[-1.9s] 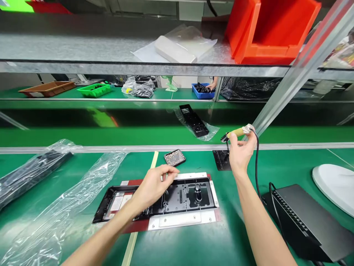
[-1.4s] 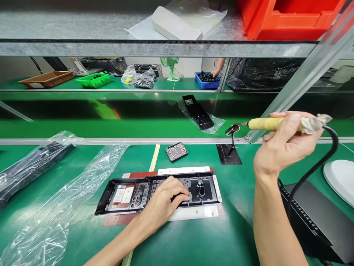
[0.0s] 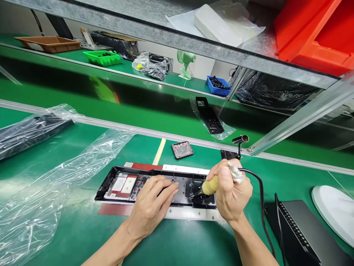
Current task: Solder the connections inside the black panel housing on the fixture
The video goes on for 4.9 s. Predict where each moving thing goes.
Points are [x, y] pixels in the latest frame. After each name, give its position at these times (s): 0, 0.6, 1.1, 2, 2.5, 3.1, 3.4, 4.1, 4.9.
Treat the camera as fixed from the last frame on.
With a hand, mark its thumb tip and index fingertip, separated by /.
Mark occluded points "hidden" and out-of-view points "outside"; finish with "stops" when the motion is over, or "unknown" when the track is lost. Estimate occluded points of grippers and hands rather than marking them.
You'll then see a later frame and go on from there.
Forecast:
yellow-handled soldering iron: [213, 185] [205, 189] [205, 188] [205, 186] [206, 186] [204, 188] stops
left hand: [170, 192]/[178, 185] [171, 186]/[177, 182] [182, 148]/[182, 152] [194, 180]/[195, 182] [193, 182]/[195, 182] [190, 182]/[194, 180] [178, 146]/[179, 149] [177, 148]/[178, 151] [172, 194]/[175, 196]
right hand: [219, 168]/[213, 181] [208, 171]/[205, 183] [210, 172]/[206, 183] [211, 170]/[207, 179] [212, 169]/[208, 178] [211, 171]/[207, 181] [209, 172]/[206, 183] [210, 171]/[206, 182] [208, 172]/[209, 184]

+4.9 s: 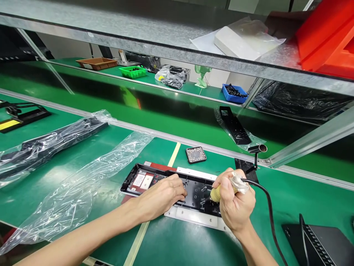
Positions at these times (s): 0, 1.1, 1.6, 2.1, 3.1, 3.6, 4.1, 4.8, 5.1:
left hand: [185, 197]/[187, 199] [186, 169]/[188, 170] [192, 155]/[191, 159] [190, 159]/[191, 161] [183, 184]/[189, 183] [180, 186]/[189, 184] [177, 207]/[184, 197] [177, 207]/[185, 195] [178, 203]/[185, 193]

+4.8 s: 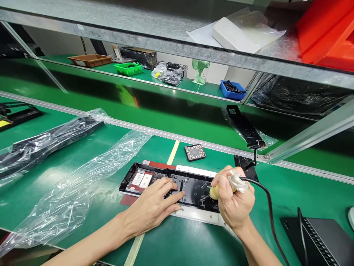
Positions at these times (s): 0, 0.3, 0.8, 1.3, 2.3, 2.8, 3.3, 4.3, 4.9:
left hand: [176, 205]/[184, 193] [177, 201]/[184, 191] [193, 180]/[198, 174] [186, 182]/[190, 175] [186, 183]/[191, 178] stops
right hand: [218, 176]/[219, 187] [219, 175]/[220, 188] [222, 173]/[218, 183] [224, 174]/[220, 183] [222, 175]/[216, 189] [222, 174]/[218, 186] [224, 176]/[229, 163] [233, 178]/[221, 181] [231, 179]/[217, 167]

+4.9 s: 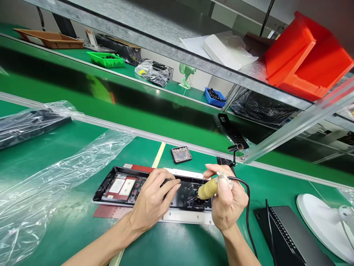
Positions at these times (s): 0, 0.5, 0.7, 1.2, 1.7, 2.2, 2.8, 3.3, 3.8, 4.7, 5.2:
yellow-handled soldering iron: [209, 189] [209, 189] [217, 190] [218, 187] [218, 182] [217, 180] [214, 179] stops
left hand: [174, 186]/[180, 181] [207, 172]/[210, 194] [220, 169]/[214, 194] [213, 170]/[225, 183] [212, 167]/[215, 184] [213, 164]/[217, 183] [210, 162]/[216, 184] unknown
right hand: [220, 179]/[208, 168] [215, 180]/[204, 168] [215, 179]/[204, 163] [222, 184]/[205, 169] [215, 175]/[206, 167] [213, 172]/[204, 173] [210, 172]/[207, 178] stops

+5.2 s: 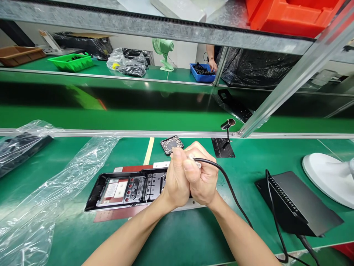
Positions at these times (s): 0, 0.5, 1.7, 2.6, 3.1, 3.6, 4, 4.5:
yellow-handled soldering iron: [189, 166] [189, 167] [189, 167] [188, 167] [191, 170] [183, 178] stops
right hand: [183, 163]/[185, 170] [183, 162]/[184, 170] [183, 162]/[183, 170] [182, 162]/[183, 170] [185, 163]/[176, 167] [193, 162]/[174, 167] [194, 160]/[189, 175] [197, 158]/[191, 174]

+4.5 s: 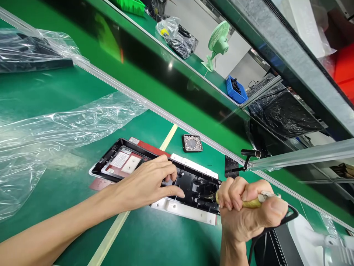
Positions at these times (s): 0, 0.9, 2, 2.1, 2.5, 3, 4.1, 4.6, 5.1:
left hand: [184, 193]/[169, 184] [179, 205]/[169, 185] stops
right hand: [272, 194]/[248, 202] [276, 201]/[245, 205] [280, 205]/[243, 205] stops

